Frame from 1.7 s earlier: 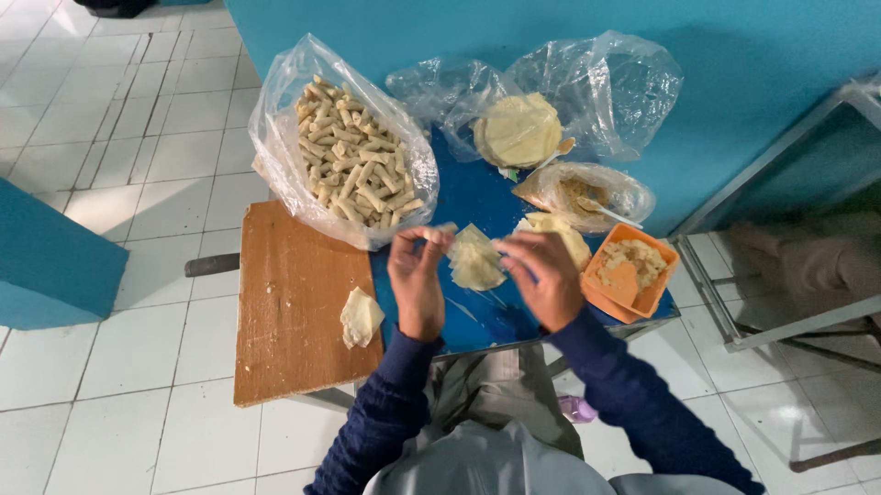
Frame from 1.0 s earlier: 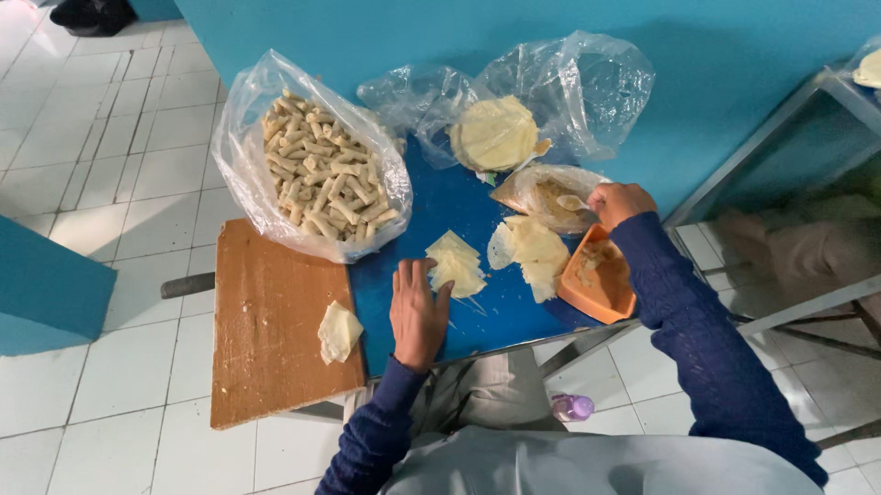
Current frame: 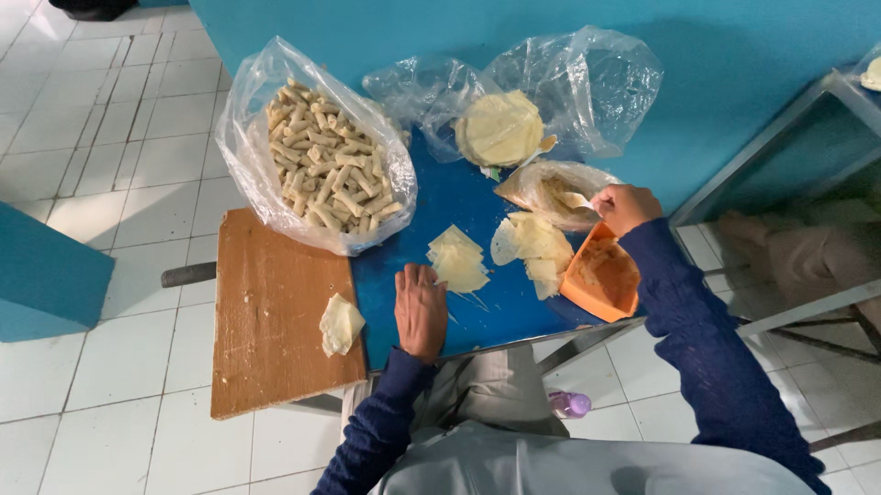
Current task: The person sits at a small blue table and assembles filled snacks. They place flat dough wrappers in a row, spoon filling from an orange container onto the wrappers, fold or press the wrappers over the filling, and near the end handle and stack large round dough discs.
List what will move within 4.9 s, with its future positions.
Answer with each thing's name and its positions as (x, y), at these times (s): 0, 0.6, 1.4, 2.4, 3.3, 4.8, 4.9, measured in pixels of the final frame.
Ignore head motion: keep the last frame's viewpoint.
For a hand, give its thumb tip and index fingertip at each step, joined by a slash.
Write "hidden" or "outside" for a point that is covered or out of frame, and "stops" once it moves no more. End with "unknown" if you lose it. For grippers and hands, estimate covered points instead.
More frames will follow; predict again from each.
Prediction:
white plastic spoon: (582, 202) (558, 212) (505, 248) (588, 203) stops
left hand: (443, 287)/(435, 281) (445, 282)/(439, 277) (446, 284)/(444, 274) (468, 296)/(460, 273) (454, 264)/(455, 265) (445, 299)/(454, 272) (444, 301)/(454, 272)
right hand: (592, 203)/(592, 203) (569, 216)/(570, 214) (529, 260)/(525, 253) (486, 276)/(481, 266) (475, 265)/(476, 263) (473, 280)/(466, 264) (475, 277)/(464, 256)

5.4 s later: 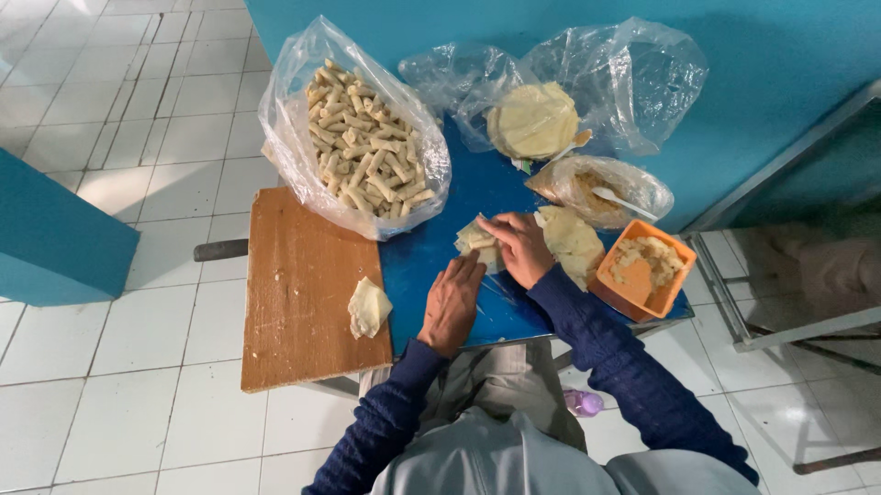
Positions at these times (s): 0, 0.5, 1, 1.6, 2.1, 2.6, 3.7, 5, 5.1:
white plastic spoon: (619, 201) (619, 201) (601, 187) (614, 191) (609, 201) (595, 206) (601, 210) (625, 213) (625, 213)
pale triangular dough wrapper: (482, 242) (487, 204) hidden hidden hidden hidden hidden hidden hidden
pale triangular dough wrapper: (483, 257) (483, 257) (483, 257) (485, 249) (488, 246) (479, 288) (474, 297) stops
left hand: (471, 287)/(483, 263) (472, 289)/(487, 265) (464, 254)/(456, 234) (462, 231)/(460, 227) (471, 222)/(466, 220) (455, 258)/(455, 257) (456, 310)/(452, 280) (467, 311)/(460, 281) (470, 319)/(461, 286)
right hand: (505, 244)/(477, 219) (490, 203)/(481, 190) (608, 179)/(601, 179) (629, 193)/(624, 195) (618, 197)/(611, 198) (607, 206)/(601, 205) (616, 222)/(615, 214) (491, 313)/(484, 298) (488, 308)/(485, 301)

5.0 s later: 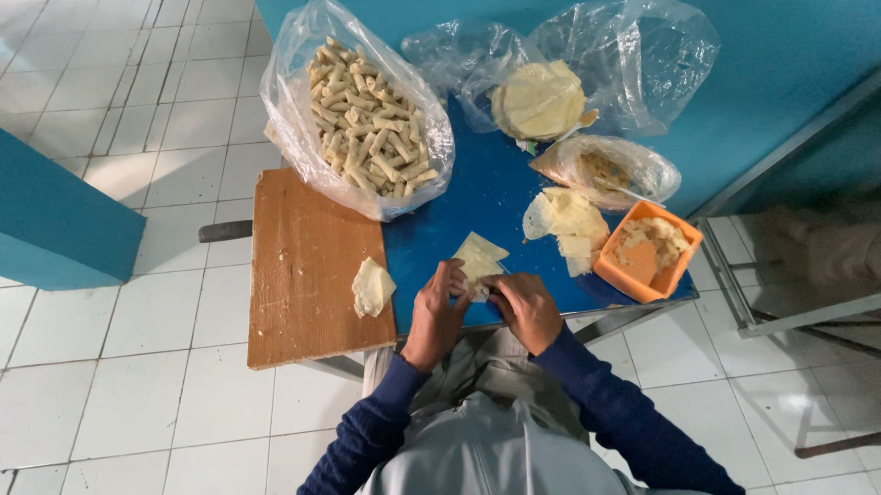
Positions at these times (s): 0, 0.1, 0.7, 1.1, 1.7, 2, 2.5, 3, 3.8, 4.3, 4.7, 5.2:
white plastic spoon: (632, 195) (632, 195) (632, 195) (632, 195) (632, 195) (632, 195) (632, 195) (632, 195) (612, 186) (614, 185) (576, 192) (487, 279)
pale triangular dough wrapper: (476, 279) (475, 278) (476, 276) (472, 276) (474, 275) (473, 272) (472, 246) (432, 148) hidden hidden hidden hidden
pale triangular dough wrapper: hidden hidden hidden hidden hidden hidden (477, 265) (477, 265) (472, 266) (482, 255) (468, 286) (470, 286)
left hand: (471, 294)/(463, 264) (473, 302)/(465, 269) (468, 274)/(469, 271) (468, 280)/(468, 268) (467, 278)/(473, 270) (467, 268)/(466, 266) (460, 299)/(471, 270) (457, 282)/(463, 274) (453, 259)/(448, 257) (488, 254)/(481, 256) (449, 292)/(437, 276) (447, 293)/(437, 269)
right hand: (494, 296)/(487, 281) (491, 291)/(489, 284) (487, 277)/(481, 271) (480, 276)/(483, 273) (481, 268)/(483, 264) (492, 283)/(483, 265) (500, 253)/(472, 231) (468, 156)/(455, 133) (621, 190)/(621, 188) (625, 181)/(619, 182) (592, 198)/(593, 195) (501, 278)/(498, 274)

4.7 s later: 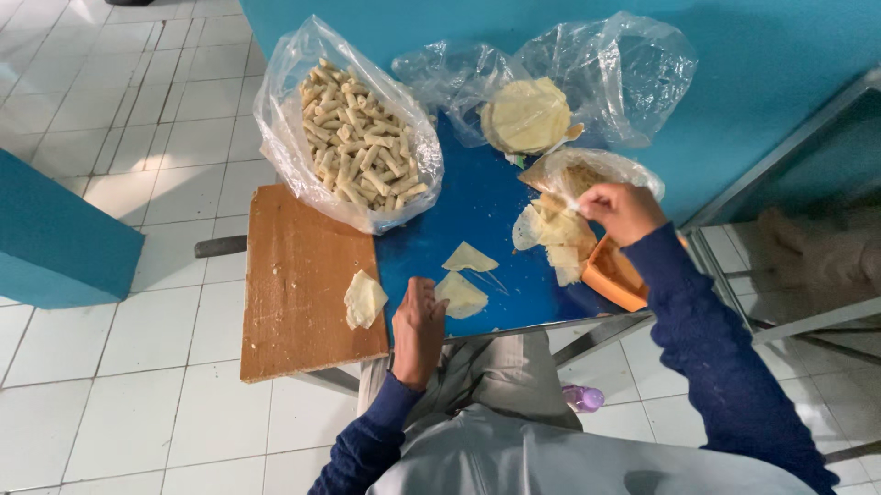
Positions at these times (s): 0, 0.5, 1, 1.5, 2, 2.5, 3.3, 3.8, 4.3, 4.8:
white plastic spoon: (566, 203) (480, 290) (483, 298) (608, 176) (625, 199) stops
left hand: (442, 303)/(430, 288) (441, 305)/(430, 281) (441, 311)/(431, 284) (441, 309)/(437, 305) (444, 307)/(445, 308) (450, 301)/(448, 297) (450, 293)/(453, 292) (455, 294)/(452, 296) (454, 288)/(452, 286) (451, 290)/(445, 273)
right hand: (582, 209)/(583, 206) (494, 289)/(491, 285) (509, 305)/(499, 295) (603, 185)/(600, 179) (491, 302)/(494, 294) (487, 307)/(478, 292) (474, 293)/(471, 288) (466, 300)/(470, 292) (465, 296)/(470, 285) (480, 297)/(465, 279)

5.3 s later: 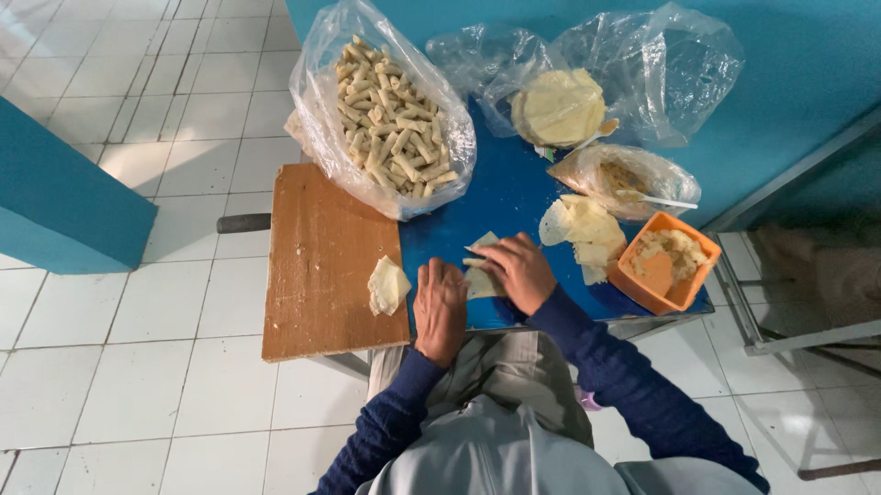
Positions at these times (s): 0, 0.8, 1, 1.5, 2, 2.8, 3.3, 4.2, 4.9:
white plastic spoon: (657, 199) (640, 199) (638, 200) (633, 193) (637, 188) (503, 291) (641, 170) (648, 196) (648, 196)
pale triangular dough wrapper: (482, 285) (500, 278) (486, 286) (479, 287) (479, 287) (482, 285) (487, 284) (480, 278) (477, 277)
left hand: (464, 284)/(459, 280) (492, 279)/(489, 264) (470, 281)/(470, 262) (458, 298)/(451, 263) (455, 296)/(447, 264) (469, 291)/(465, 265) (478, 300)/(475, 280) (472, 299)/(479, 289) (480, 291)/(474, 283)
right hand: (486, 263)/(476, 247) (663, 191)/(657, 195) (652, 198)/(652, 200) (643, 192)/(638, 192) (645, 189)/(645, 187) (524, 307)/(513, 293) (637, 184)/(639, 176) (496, 292)/(493, 283) (487, 284)/(487, 276)

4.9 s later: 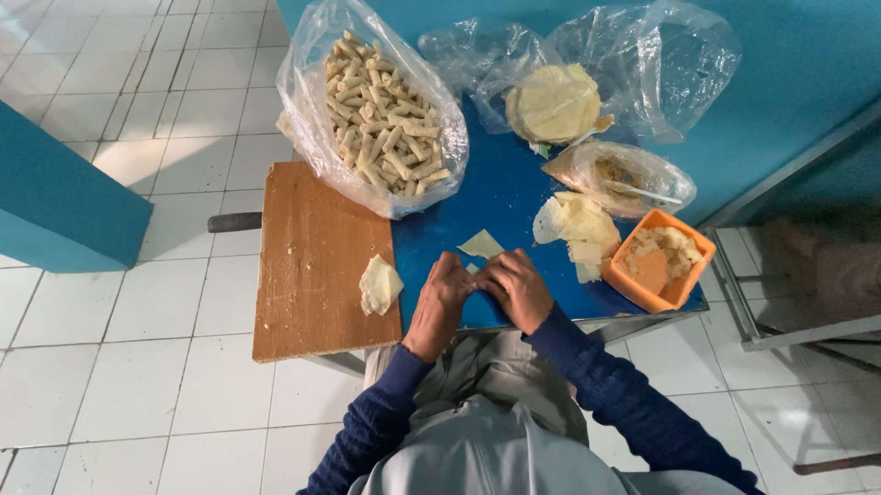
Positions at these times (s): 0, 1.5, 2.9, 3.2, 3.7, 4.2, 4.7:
white plastic spoon: (644, 194) (644, 194) (634, 189) (630, 188) (633, 189) (575, 218) (506, 283)
pale triangular dough wrapper: (482, 245) (482, 245) (507, 258) (498, 271) (488, 272) stops
left hand: (475, 289)/(469, 281) (451, 250)/(452, 240) (492, 244)/(489, 242) (477, 269)/(470, 256) (463, 274)/(457, 256) (463, 279)/(456, 256) (472, 278)/(468, 257)
right hand: (483, 282)/(483, 274) (483, 274)/(472, 259) (644, 191)/(649, 185) (640, 189)/(646, 188) (645, 186)/(642, 184) (586, 220)/(586, 216) (529, 296)/(522, 287)

